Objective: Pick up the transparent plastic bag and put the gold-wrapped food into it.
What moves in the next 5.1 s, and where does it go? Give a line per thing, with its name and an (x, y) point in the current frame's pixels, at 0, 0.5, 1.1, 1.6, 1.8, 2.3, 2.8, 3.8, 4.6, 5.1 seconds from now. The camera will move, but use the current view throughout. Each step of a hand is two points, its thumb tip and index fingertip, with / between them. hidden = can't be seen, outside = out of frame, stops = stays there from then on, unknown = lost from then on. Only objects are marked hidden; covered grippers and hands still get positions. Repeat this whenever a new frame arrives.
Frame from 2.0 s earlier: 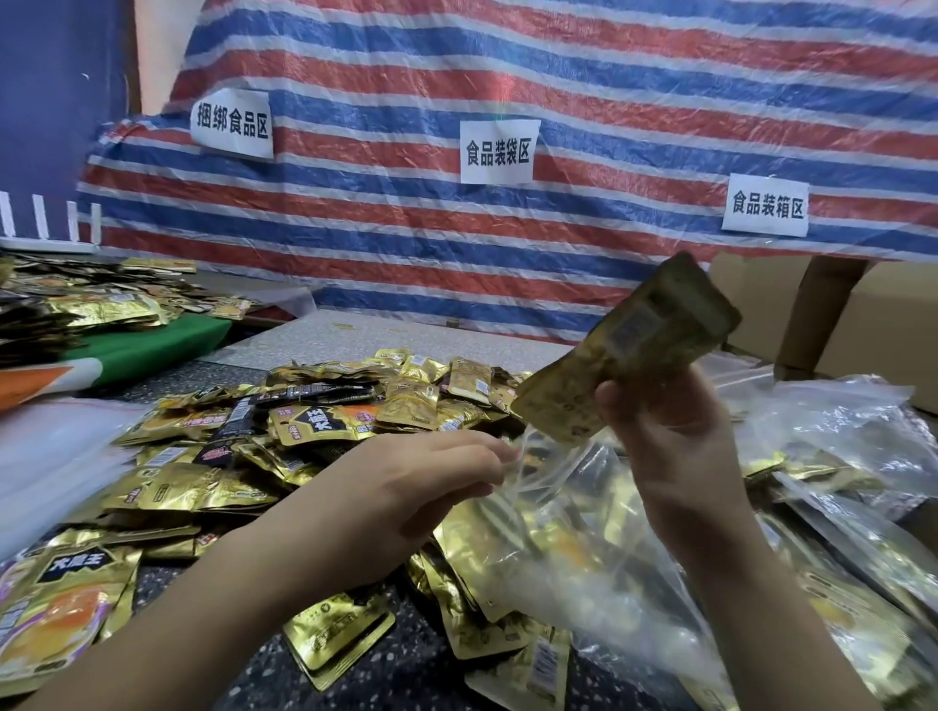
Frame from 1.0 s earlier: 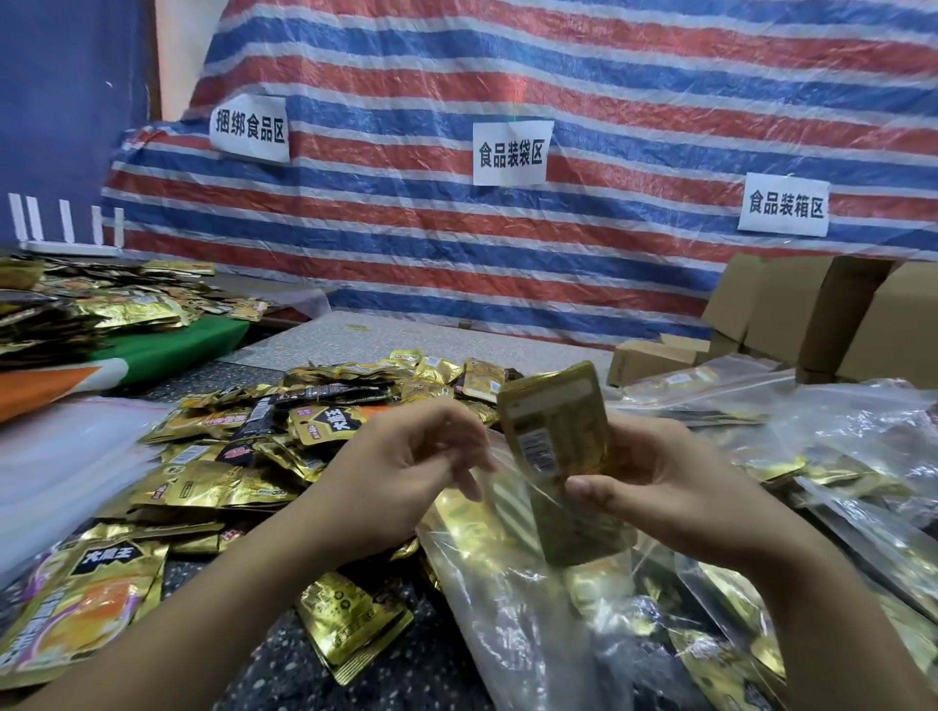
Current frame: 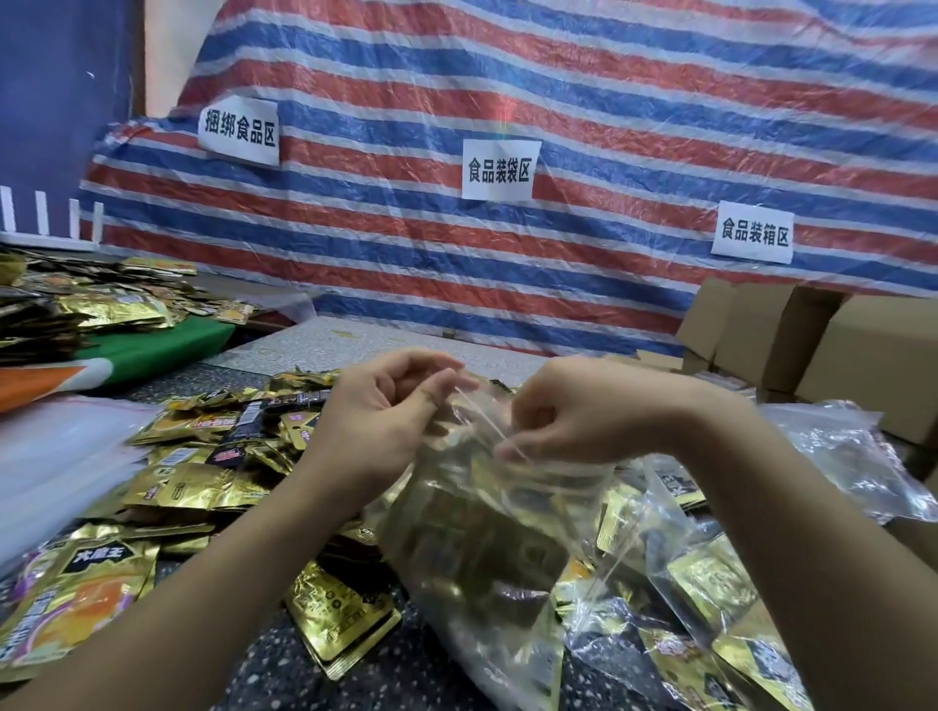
transparent zip bag: (491, 542) (495, 441) (465, 507) (456, 518) (456, 520) (460, 524) (465, 525) (466, 527) (486, 546) (504, 555)
bundle of gold food packets: (476, 542) (482, 557) (450, 608) (442, 613) (440, 618) (452, 627) (451, 631) (445, 637) (460, 649) (474, 661)
bundle of gold food packets: (463, 533) (463, 533) (463, 533) (463, 533) (463, 533) (502, 489) (572, 384) (537, 373) (527, 460) (543, 485)
left hand: (457, 380)/(463, 371) (463, 324)/(475, 332) (428, 377)/(448, 387) (435, 405)/(443, 398) (426, 400)/(439, 396) (427, 391)/(451, 407) (437, 397)/(452, 406) (434, 391)/(454, 402) (440, 384)/(478, 415) (460, 398)/(490, 436)
right hand: (492, 446)/(527, 465) (531, 321)/(560, 352) (511, 469)/(517, 484) (477, 479)/(474, 481) (470, 483)/(467, 480) (473, 468)/(485, 454) (573, 368)/(566, 384) (535, 384)/(522, 357) (508, 436)/(526, 438) (518, 467)/(535, 463)

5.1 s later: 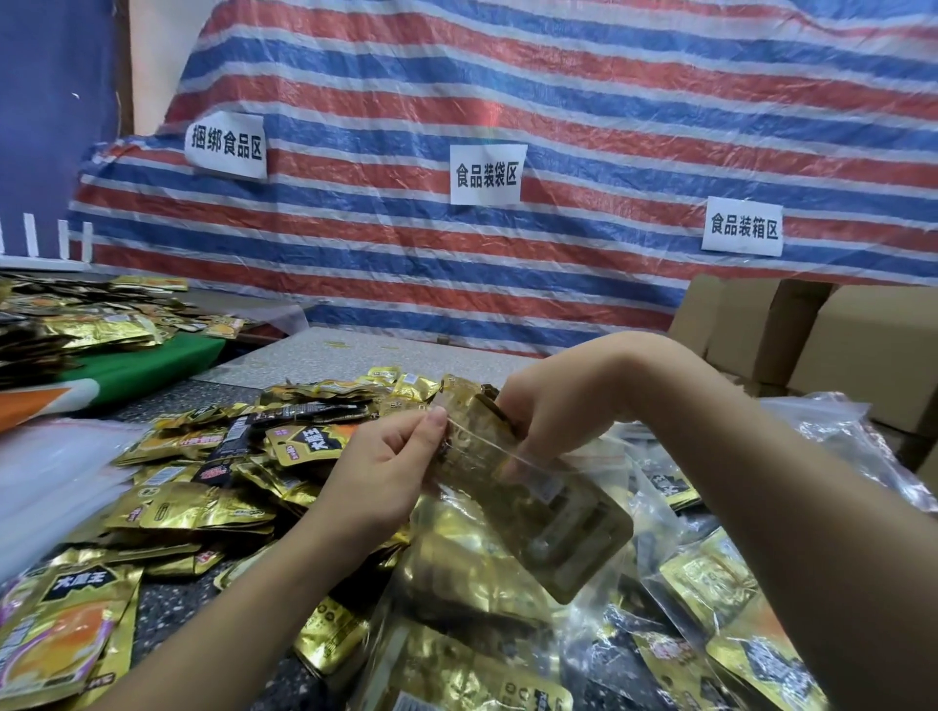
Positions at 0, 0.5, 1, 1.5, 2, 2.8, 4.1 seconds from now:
transparent zip bag: (491, 564) (491, 563) (497, 484) (487, 473) (508, 494) (513, 510) (493, 478)
bundle of gold food packets: (462, 674) (472, 678) (455, 611) (461, 595) (466, 624) (463, 633) (433, 593)
bundle of gold food packets: (528, 491) (529, 509) (490, 522) (484, 510) (500, 530) (510, 545) (486, 512)
left hand: (441, 406)/(474, 443) (472, 384)/(511, 417) (455, 301)/(487, 344) (437, 301)/(470, 336) (476, 312)/(481, 361) (521, 298)/(533, 332) (496, 277)/(500, 318)
right hand: (503, 474)/(520, 468) (517, 477)/(533, 458) (513, 299)/(550, 386) (527, 381)/(556, 396) (535, 309)/(552, 347) (513, 318)/(523, 341) (511, 309)/(520, 337)

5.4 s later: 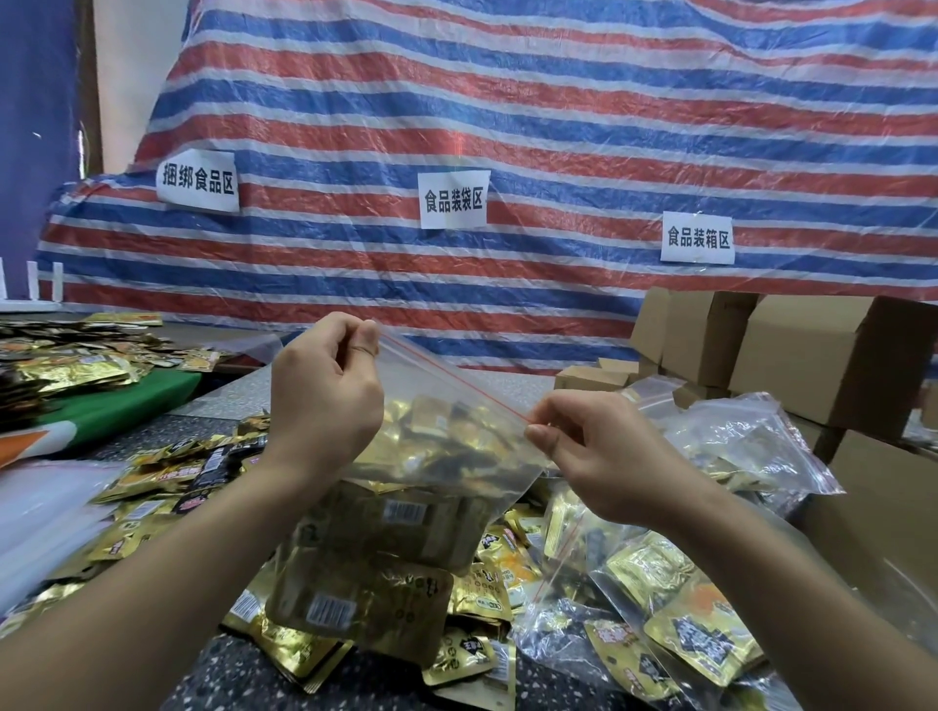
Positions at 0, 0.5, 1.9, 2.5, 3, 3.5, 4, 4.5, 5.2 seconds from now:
transparent zip bag: (410, 491) (408, 489) (499, 546) (624, 376) (604, 437) (572, 446) (566, 443) (531, 429) (531, 429)
bundle of gold food packets: (359, 601) (359, 599) (430, 645) hidden hidden hidden hidden hidden hidden
bundle of gold food packets: (393, 523) (398, 521) (489, 586) (592, 417) (562, 455) hidden hidden hidden hidden
left hand: (369, 320)/(379, 350) (384, 322)/(399, 356) (428, 481)/(451, 515) (395, 474)/(411, 486) (403, 492)/(421, 510) (405, 496)/(425, 517) (409, 499)/(424, 524) (364, 456)/(383, 479) (89, 492)/(68, 493)
right hand: (522, 428)/(522, 442) (514, 428)/(523, 447) (499, 448)/(522, 459) (697, 315)/(695, 320) (711, 411)/(735, 387) (565, 392)/(574, 385) (566, 432)/(592, 437) (488, 384)/(501, 401) (442, 410)/(454, 455)

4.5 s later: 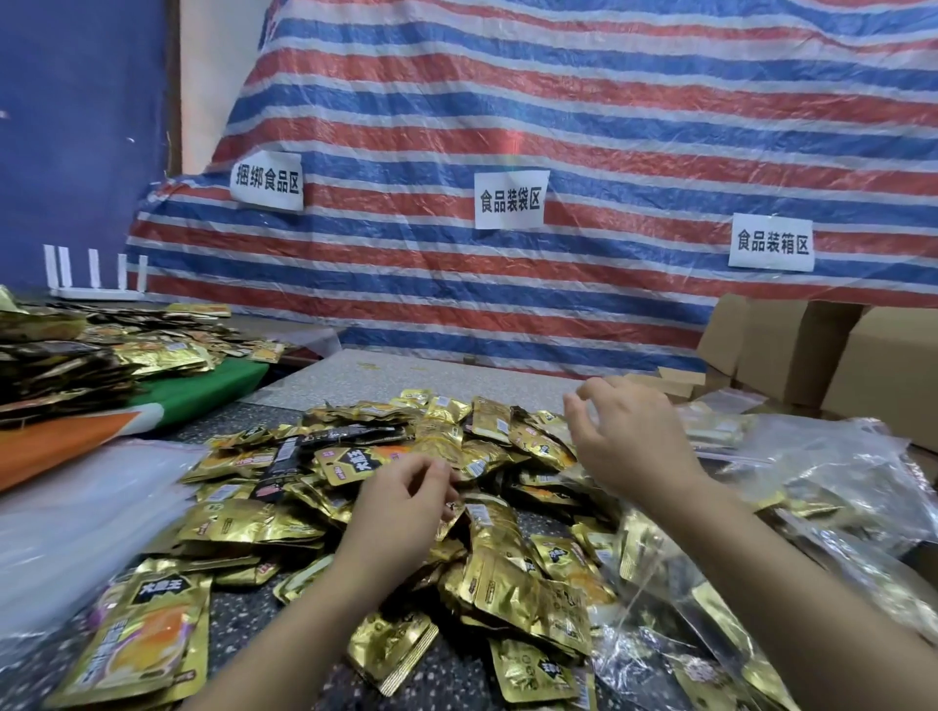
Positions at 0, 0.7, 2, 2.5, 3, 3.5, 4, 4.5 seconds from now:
transparent zip bag: hidden outside (329, 384) (483, 504) (506, 535) (487, 531) (518, 523) (515, 507)
left hand: (440, 458)/(459, 482) (176, 472)/(158, 471) (324, 386)/(334, 390) (525, 539)/(548, 500) (543, 587)/(548, 539) (575, 522)/(563, 526) (567, 552)/(545, 569) (553, 563)/(542, 568)
right hand: (570, 390)/(580, 408) (526, 416)/(538, 464) (533, 428)/(514, 476) (587, 441)/(544, 495) (582, 531)/(582, 548) (558, 530)/(563, 538) (550, 553)/(553, 552) (544, 559)/(538, 567)

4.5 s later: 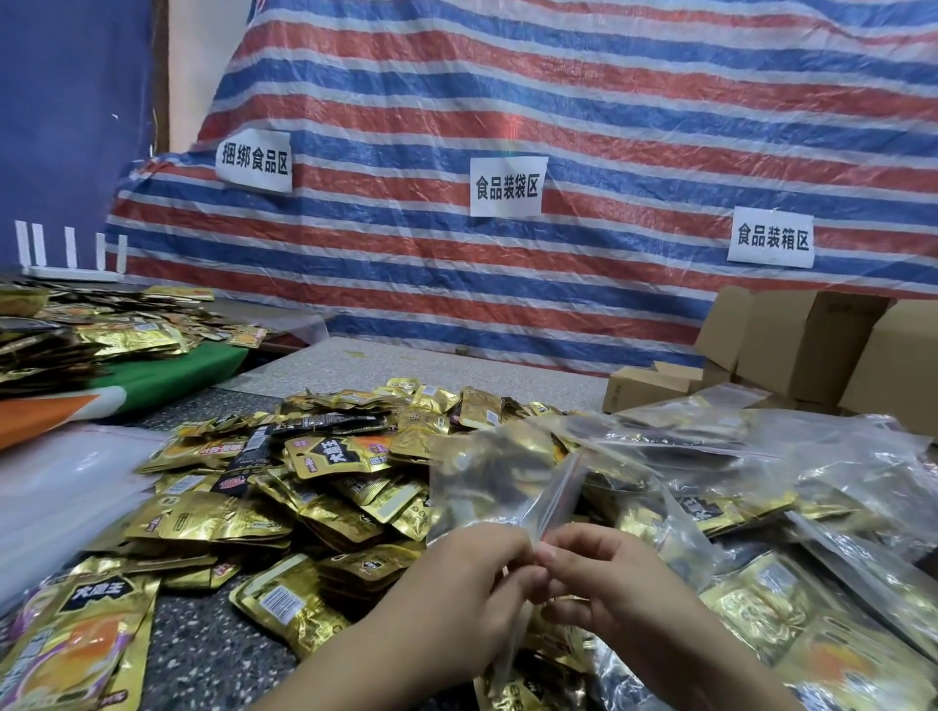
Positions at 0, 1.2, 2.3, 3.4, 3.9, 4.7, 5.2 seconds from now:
transparent zip bag: (501, 506) (517, 516) (538, 548) (516, 489) (473, 493) (460, 543) (459, 539)
gold food packets with orange picture: (568, 586) (568, 586) (568, 586) hidden hidden hidden (572, 560)
left hand: (543, 569)/(531, 574) (472, 482)/(476, 522) (504, 482)/(495, 509) (472, 408)/(461, 438) (395, 367)/(402, 414) (400, 423)/(412, 445) (401, 423)/(411, 444)
right hand: (532, 565)/(526, 574) (583, 537)/(600, 567) (584, 513)/(584, 496) (569, 427)/(584, 475) (575, 378)/(562, 428) (547, 592)/(571, 575) (562, 530)/(556, 524)

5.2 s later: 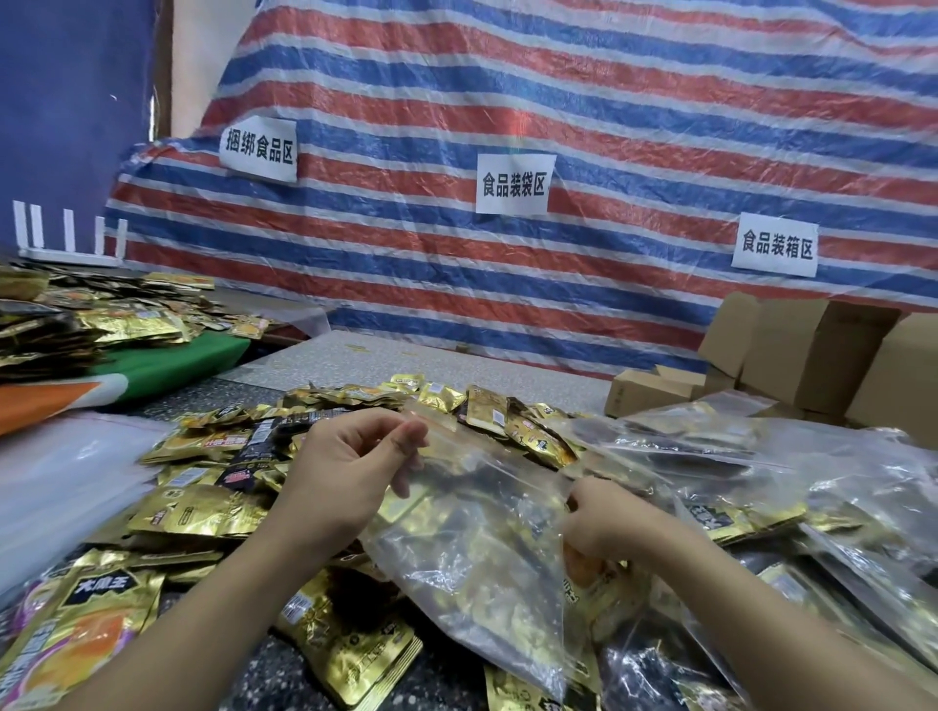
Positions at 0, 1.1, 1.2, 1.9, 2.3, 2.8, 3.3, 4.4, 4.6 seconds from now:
transparent zip bag: (476, 542) (483, 557) (490, 558) (500, 576) (487, 561) (512, 451) (467, 464) (385, 563) (390, 566)
gold food packets with orange picture: (583, 564) (555, 389) (536, 414) (518, 501) (460, 607) (490, 572) (428, 617) (347, 682) (345, 681)
bundle of gold food packets: (501, 598) (501, 598) (501, 598) (501, 598) (501, 598) (501, 598) (501, 598) (543, 585) (575, 483)
left hand: (419, 422)/(427, 443) (426, 430)/(435, 449) (426, 430)/(438, 448) (439, 434)/(464, 437) (442, 429)/(461, 449) (471, 277)/(495, 308) (416, 247)/(439, 282) (385, 388)/(409, 407) (397, 395)/(415, 405)
right hand: (571, 534)/(565, 527) (568, 383)/(550, 367) (540, 418)/(526, 398) (505, 497)/(516, 494) (493, 459)/(496, 468) (572, 284)/(571, 318) (601, 250)/(583, 281) (524, 600)/(542, 575) (552, 475)/(557, 473)

